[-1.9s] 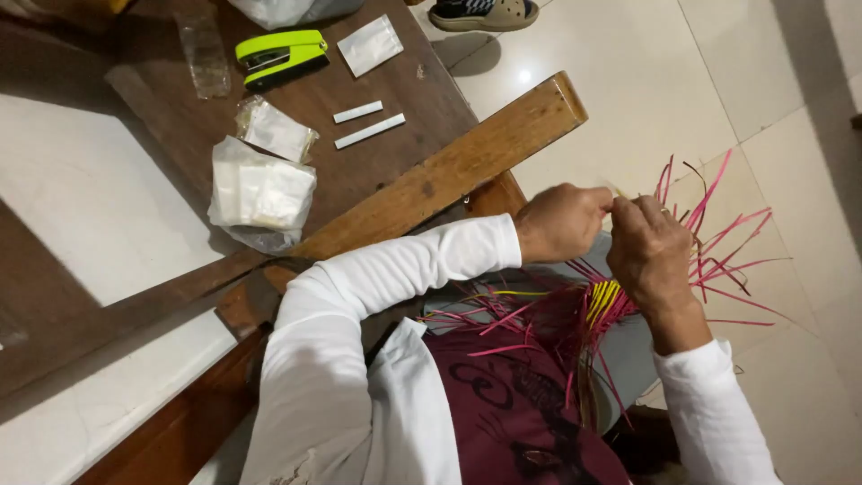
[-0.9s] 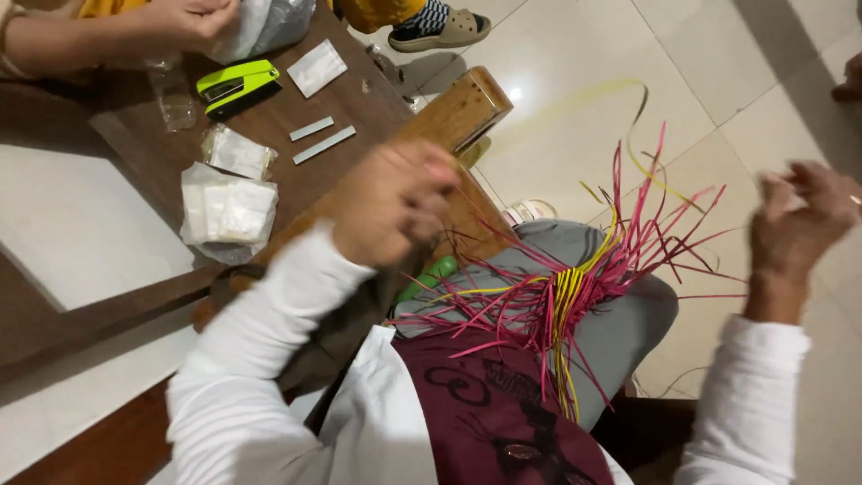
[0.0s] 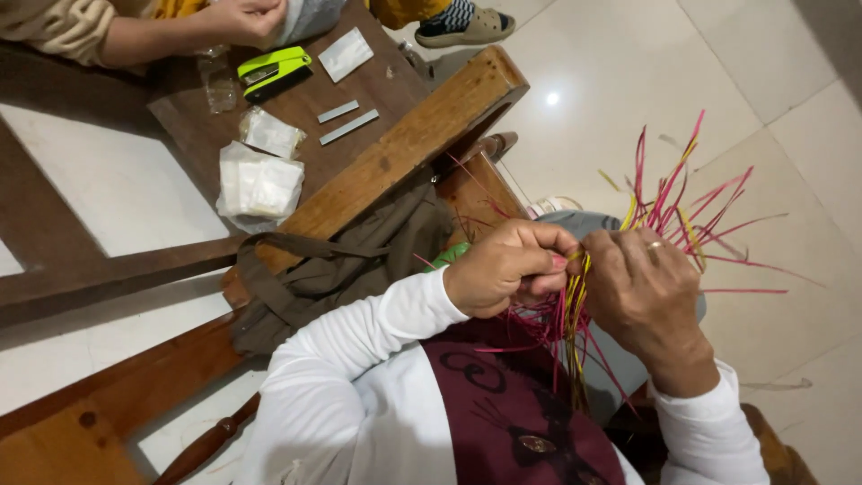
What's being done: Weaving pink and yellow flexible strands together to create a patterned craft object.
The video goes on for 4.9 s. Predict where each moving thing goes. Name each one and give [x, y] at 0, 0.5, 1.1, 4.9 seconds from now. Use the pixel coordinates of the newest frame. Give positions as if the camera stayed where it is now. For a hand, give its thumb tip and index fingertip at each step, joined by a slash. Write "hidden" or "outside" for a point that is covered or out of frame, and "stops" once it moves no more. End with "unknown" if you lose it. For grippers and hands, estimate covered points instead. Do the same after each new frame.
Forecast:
long yellow strand: [579, 252] [641, 234] [588, 145] [589, 286]
left hand: [560, 263]/[576, 264] [507, 251]/[529, 253] [571, 217]/[582, 213] [552, 285]/[570, 277]

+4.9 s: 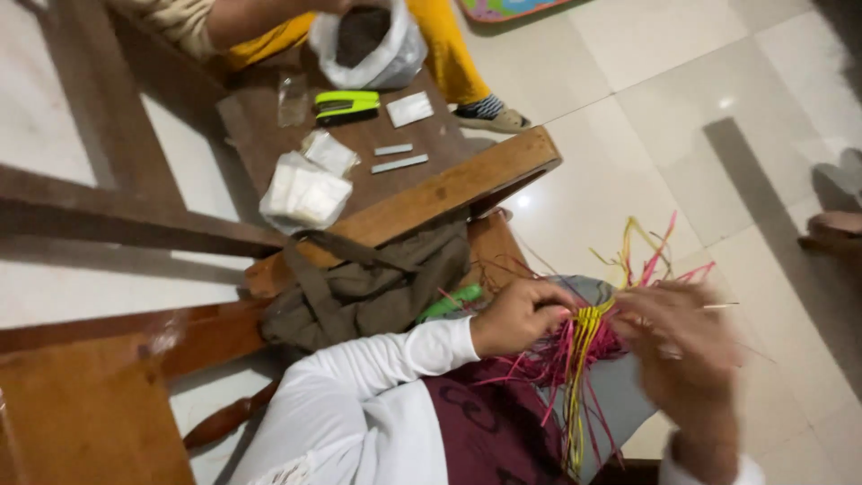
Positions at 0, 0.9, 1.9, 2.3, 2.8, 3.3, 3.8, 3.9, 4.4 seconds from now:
long yellow strand: [595, 307] [631, 325] [553, 81] [644, 150] [645, 308] [645, 292] [631, 320] [613, 355] [598, 313]
left hand: [558, 312]/[575, 307] [568, 330]/[591, 335] [424, 172]/[437, 162] [587, 299]/[582, 295] [607, 314]/[606, 308] [593, 271]/[600, 284] [577, 328]/[590, 326] [571, 331]/[583, 327] [576, 313]/[580, 304]
right hand: [643, 329]/[647, 308] [737, 338]/[717, 323] [806, 356]/[794, 357] [607, 314]/[603, 312] [601, 325]/[600, 316] [693, 325]/[690, 307] [645, 320]/[666, 299] [601, 332]/[625, 306] [584, 334]/[605, 311]

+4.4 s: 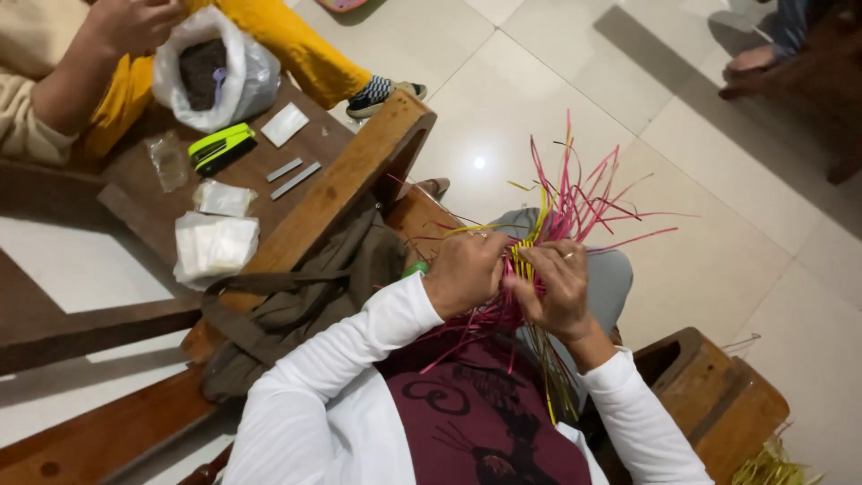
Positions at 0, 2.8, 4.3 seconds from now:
long yellow strand: [519, 251] [622, 206] [541, 232]
right hand: [510, 276]/[520, 247] [635, 224]/[629, 223] [590, 210]/[584, 206]

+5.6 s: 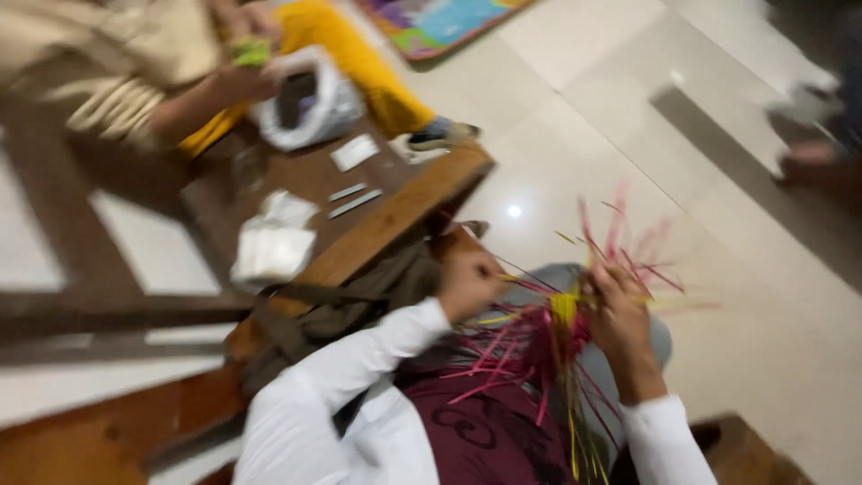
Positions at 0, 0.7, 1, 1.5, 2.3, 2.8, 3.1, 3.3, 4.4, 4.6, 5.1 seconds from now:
long yellow strand: [541, 286] [549, 280] [540, 270] [564, 263] [498, 325] [491, 315] [523, 332] [580, 352] [545, 264] [541, 267] [580, 266]
left hand: [504, 286]/[502, 285] [472, 262]/[472, 258] [473, 244]/[474, 238] [456, 215]/[460, 214] [502, 246]/[511, 258] [541, 274]/[542, 269] [543, 275]/[541, 268] [528, 282]/[535, 275] [450, 238]/[449, 230] [447, 232]/[446, 227] [498, 214]/[504, 218]
right hand: [599, 274]/[593, 272] [641, 262]/[625, 264] [634, 269]/[621, 269] [636, 307]/[630, 286] [510, 345]/[503, 289] [556, 303]/[559, 277] [505, 333]/[545, 259] [531, 306]/[538, 283] [629, 264]/[631, 261] [625, 267]/[628, 265] [660, 297]/[663, 298]

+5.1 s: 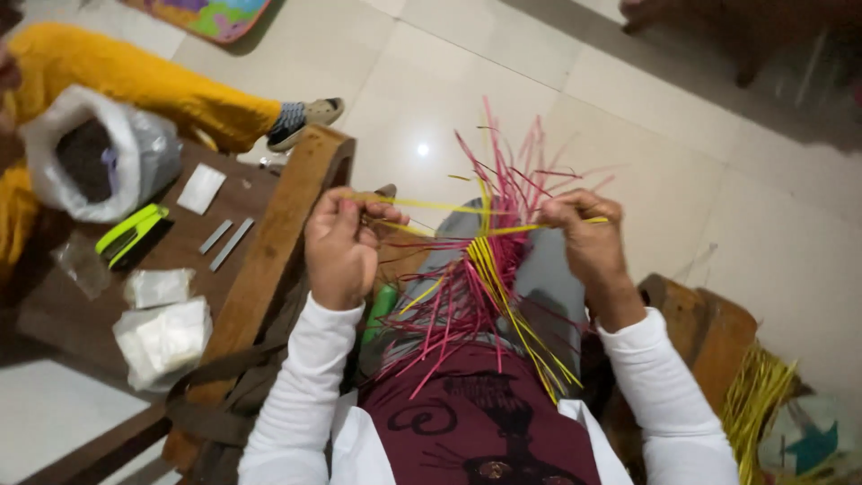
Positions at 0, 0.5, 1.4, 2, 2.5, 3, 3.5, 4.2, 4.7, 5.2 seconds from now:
pink and yellow woven piece: [485, 261] [502, 254] [486, 265] [466, 271] [475, 276] [477, 275] [475, 274] [480, 271] [478, 273] [482, 280]
long yellow strand: [458, 210] [496, 248] hidden hidden hidden hidden hidden hidden hidden hidden
left hand: [349, 193]/[358, 195] [489, 216]/[495, 221] [478, 249]/[472, 251] [455, 250]/[457, 252] [471, 256]/[462, 262] [471, 257]/[461, 257] [468, 250]/[467, 253] [473, 252]/[472, 264] [467, 247]/[465, 261] [472, 253]/[467, 262]
right hand: [545, 206]/[548, 205] [631, 211]/[659, 187] [483, 266]/[496, 225] [472, 255]/[467, 242] [477, 252]/[468, 249] [477, 254]/[479, 245] [483, 257]/[475, 257] [486, 244]/[486, 239] [483, 277]/[489, 282] [490, 269]/[487, 265]

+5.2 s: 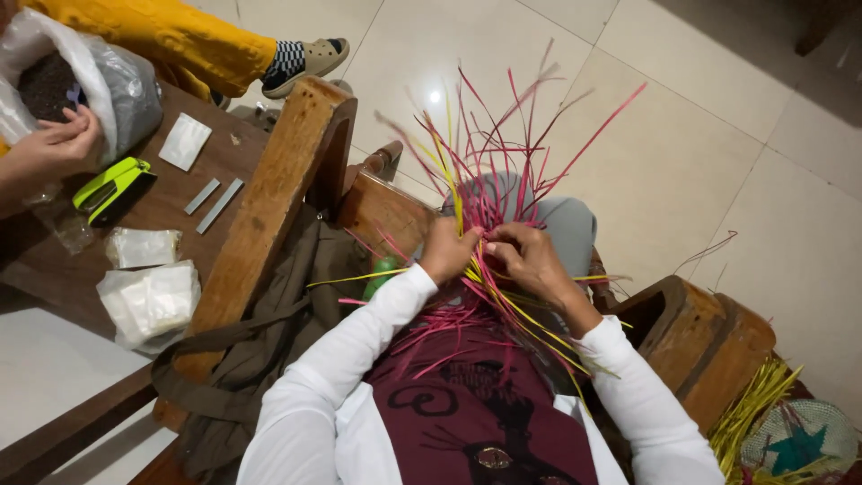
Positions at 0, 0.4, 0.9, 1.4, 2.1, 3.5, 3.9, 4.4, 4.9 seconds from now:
pink and yellow woven piece: [482, 259] [474, 251] [470, 253] [471, 259] [468, 253] [459, 249] [470, 256] stops
left hand: [474, 230]/[468, 238] [453, 219]/[457, 234] [444, 244]/[449, 241] [460, 267]/[467, 257] [422, 245]/[417, 248] [453, 229]/[450, 240] [461, 237]/[457, 239] [458, 224]/[458, 229] [455, 230]/[454, 235]
right hand: [492, 249]/[489, 244] [482, 246]/[484, 238] [483, 247]/[482, 235] [472, 244]/[470, 233] [480, 231]/[480, 228] [457, 232]/[452, 231] [463, 217]/[457, 217] [463, 234]/[462, 228] [462, 232]/[457, 227]

